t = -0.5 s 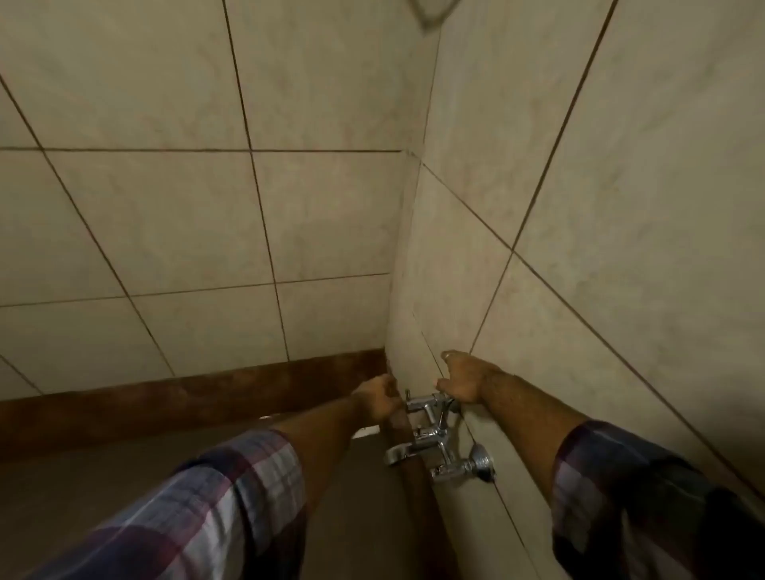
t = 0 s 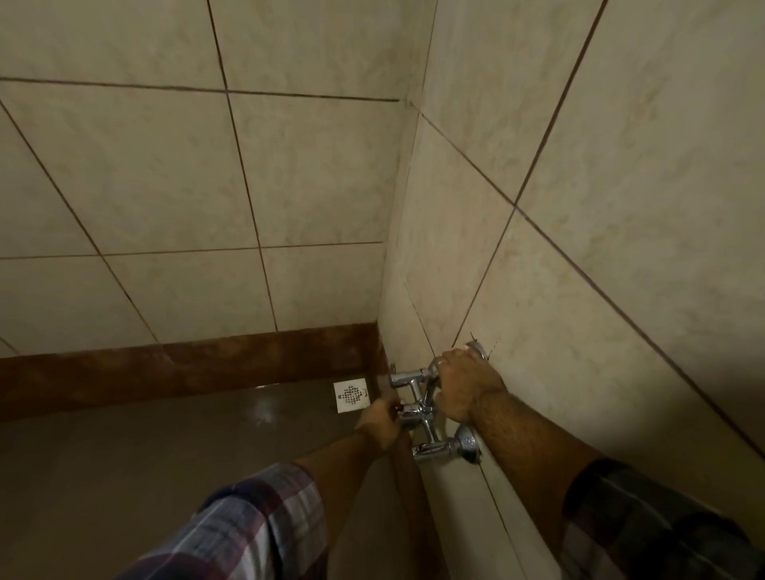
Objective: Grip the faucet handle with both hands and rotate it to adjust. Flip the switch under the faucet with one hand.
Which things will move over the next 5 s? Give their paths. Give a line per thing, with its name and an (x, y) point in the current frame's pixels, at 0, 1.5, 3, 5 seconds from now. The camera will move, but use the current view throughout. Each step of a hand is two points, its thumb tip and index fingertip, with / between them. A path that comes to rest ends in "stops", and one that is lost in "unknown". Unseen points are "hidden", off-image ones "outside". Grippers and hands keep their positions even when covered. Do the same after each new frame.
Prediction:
left hand: (398, 418)/(403, 405) (401, 449)/(406, 410) (370, 446)/(409, 416) (362, 457)/(408, 417)
right hand: (435, 396)/(436, 366) (434, 402)/(431, 349) (424, 459)/(417, 408) (453, 484)/(421, 438)

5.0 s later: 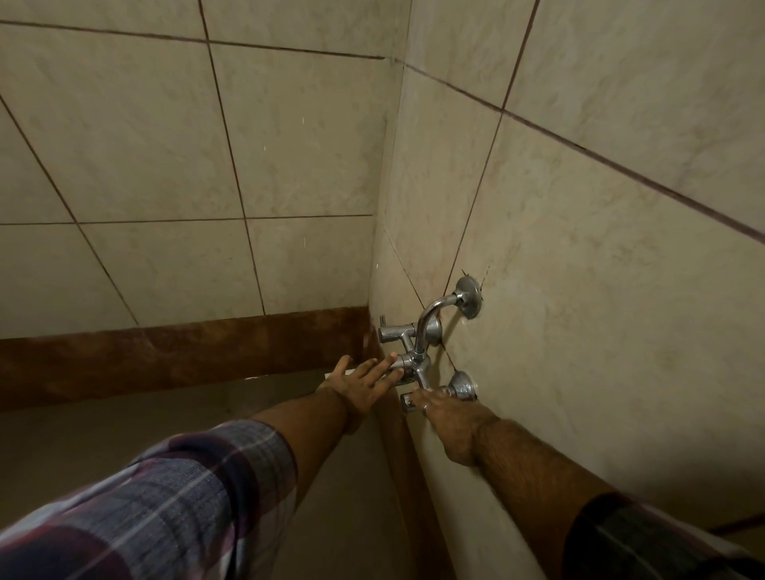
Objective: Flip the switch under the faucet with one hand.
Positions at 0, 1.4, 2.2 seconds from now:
right hand: (448, 422)/(413, 379) (440, 443)/(415, 395) (431, 458)/(416, 399)

